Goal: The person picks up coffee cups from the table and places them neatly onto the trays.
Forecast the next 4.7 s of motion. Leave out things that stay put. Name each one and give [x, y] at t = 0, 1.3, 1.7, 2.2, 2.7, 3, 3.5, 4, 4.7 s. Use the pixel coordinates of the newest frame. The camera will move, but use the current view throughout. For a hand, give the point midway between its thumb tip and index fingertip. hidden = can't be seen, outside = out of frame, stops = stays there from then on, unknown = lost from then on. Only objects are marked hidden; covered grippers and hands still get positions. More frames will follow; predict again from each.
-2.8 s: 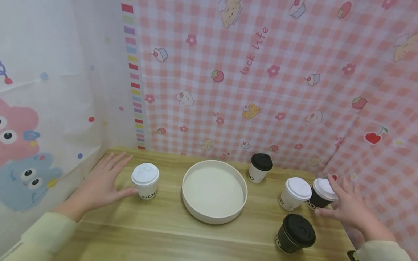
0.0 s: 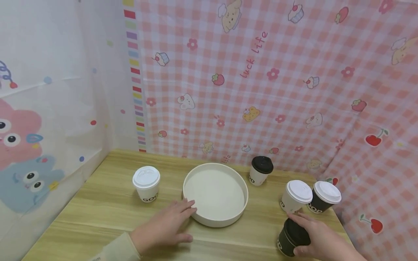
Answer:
black coffee cup with black lid: [292, 238] [283, 215] [272, 198] [258, 186] [243, 187] [236, 190] [229, 196] [228, 201] [228, 202]
right hand: [284, 227] [277, 205] [267, 189] [254, 176] [239, 177] [232, 181] [225, 186] [222, 192] [222, 193]

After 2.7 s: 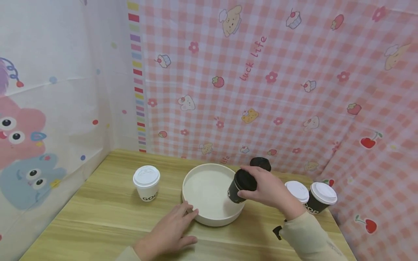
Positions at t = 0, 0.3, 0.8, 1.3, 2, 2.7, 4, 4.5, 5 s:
black coffee cup with black lid: [241, 186] [235, 190] [228, 195] [227, 200] [227, 201] [227, 201] [229, 201] [234, 198] [234, 198]
right hand: [238, 177] [231, 181] [224, 186] [221, 191] [221, 192] [221, 193] [224, 191] [229, 192] [241, 194]

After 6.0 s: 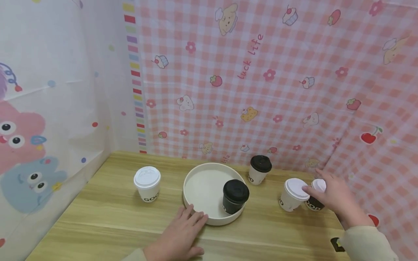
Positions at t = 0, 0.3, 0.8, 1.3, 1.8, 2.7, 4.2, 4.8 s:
black coffee cup with white lid: [317, 196] [319, 196] [318, 196] [316, 196] [316, 196] [322, 203] [254, 200] [229, 197]
left hand: [205, 228] [206, 228] [207, 229] [207, 230] [208, 230] [208, 232] [212, 236] [213, 241]
right hand: [303, 176] [313, 174] [311, 176] [308, 179] [308, 180] [312, 187] [249, 190] [225, 190]

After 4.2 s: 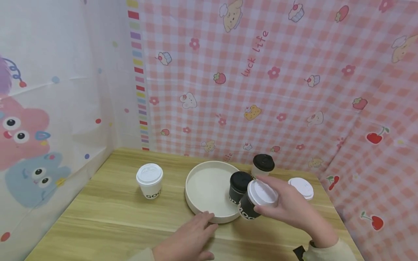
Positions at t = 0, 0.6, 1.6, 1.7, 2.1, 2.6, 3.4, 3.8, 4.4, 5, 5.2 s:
black coffee cup with white lid: [257, 199] [228, 196] [224, 199] [224, 199] [222, 199] [221, 199] [222, 199] [222, 199] [229, 196] stops
left hand: [214, 235] [215, 239] [212, 242] [212, 243] [212, 243] [213, 243] [212, 243] [213, 243] [199, 215] [191, 193] [189, 193]
right hand: [252, 189] [228, 189] [222, 192] [222, 192] [219, 192] [219, 192] [220, 193] [221, 193] [240, 193] [283, 185] [290, 183]

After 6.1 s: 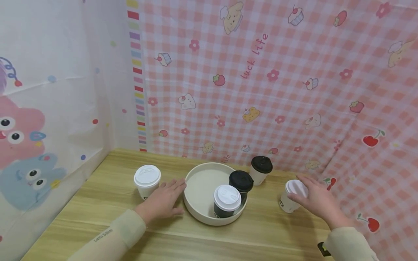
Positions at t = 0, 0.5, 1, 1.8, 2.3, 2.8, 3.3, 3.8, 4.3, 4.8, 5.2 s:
left hand: [185, 194] [184, 195] [184, 198] [184, 203] [186, 208] [194, 218] [202, 228] [205, 233] [207, 235] [209, 236] [209, 238]

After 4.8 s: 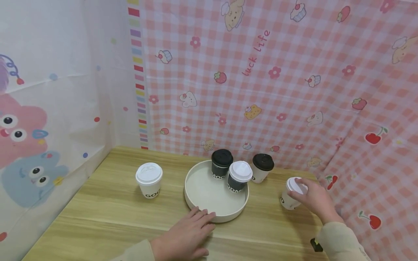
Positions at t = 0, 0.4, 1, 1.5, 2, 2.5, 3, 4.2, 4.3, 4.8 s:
white coffee cup with white lid: [293, 194] [296, 194] [295, 192] [259, 189] [240, 189] [237, 193] [234, 195] stops
right hand: [287, 184] [290, 183] [289, 184] [256, 185] [237, 185] [233, 187] [229, 189] stops

